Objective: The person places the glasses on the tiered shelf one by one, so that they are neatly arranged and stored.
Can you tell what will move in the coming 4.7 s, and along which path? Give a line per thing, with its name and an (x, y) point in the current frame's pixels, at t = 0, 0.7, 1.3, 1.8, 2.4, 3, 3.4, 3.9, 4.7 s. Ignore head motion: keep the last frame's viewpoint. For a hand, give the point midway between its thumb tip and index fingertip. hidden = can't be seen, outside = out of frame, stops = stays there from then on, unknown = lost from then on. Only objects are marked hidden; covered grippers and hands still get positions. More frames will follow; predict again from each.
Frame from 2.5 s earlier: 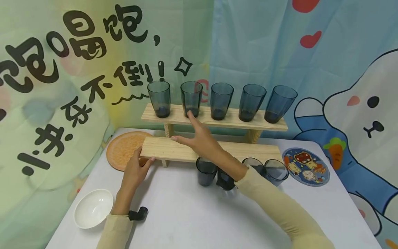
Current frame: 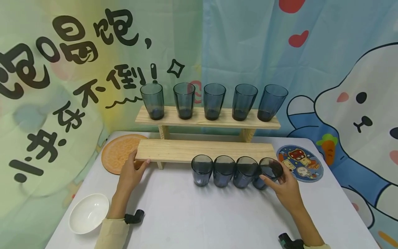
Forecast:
dark blue drinking glass: (267, 173) (280, 151) (274, 143) stops
right hand: (270, 166) (286, 144) (279, 135) (277, 135) (286, 135) (279, 153) (257, 162) (249, 163) (248, 165)

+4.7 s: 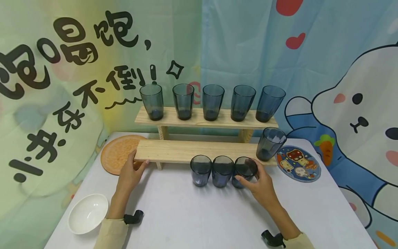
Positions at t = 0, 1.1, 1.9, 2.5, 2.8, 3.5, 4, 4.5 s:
dark blue drinking glass: (244, 172) (249, 160) (239, 142) stops
right hand: (246, 166) (252, 153) (242, 133) (240, 132) (240, 132) (247, 133) (230, 158) (225, 162)

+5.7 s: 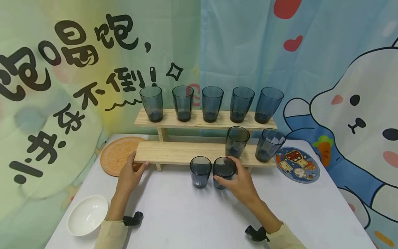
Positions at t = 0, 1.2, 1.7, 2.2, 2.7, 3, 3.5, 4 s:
dark blue drinking glass: (223, 172) (209, 137) (204, 139) stops
right hand: (225, 164) (212, 128) (208, 129) (206, 130) (206, 131) (207, 132) (212, 148) (204, 161)

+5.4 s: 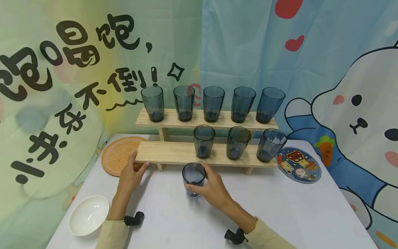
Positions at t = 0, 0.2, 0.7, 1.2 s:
dark blue drinking glass: (194, 179) (187, 172) (170, 148) (169, 140)
right hand: (197, 170) (191, 163) (174, 141) (173, 132)

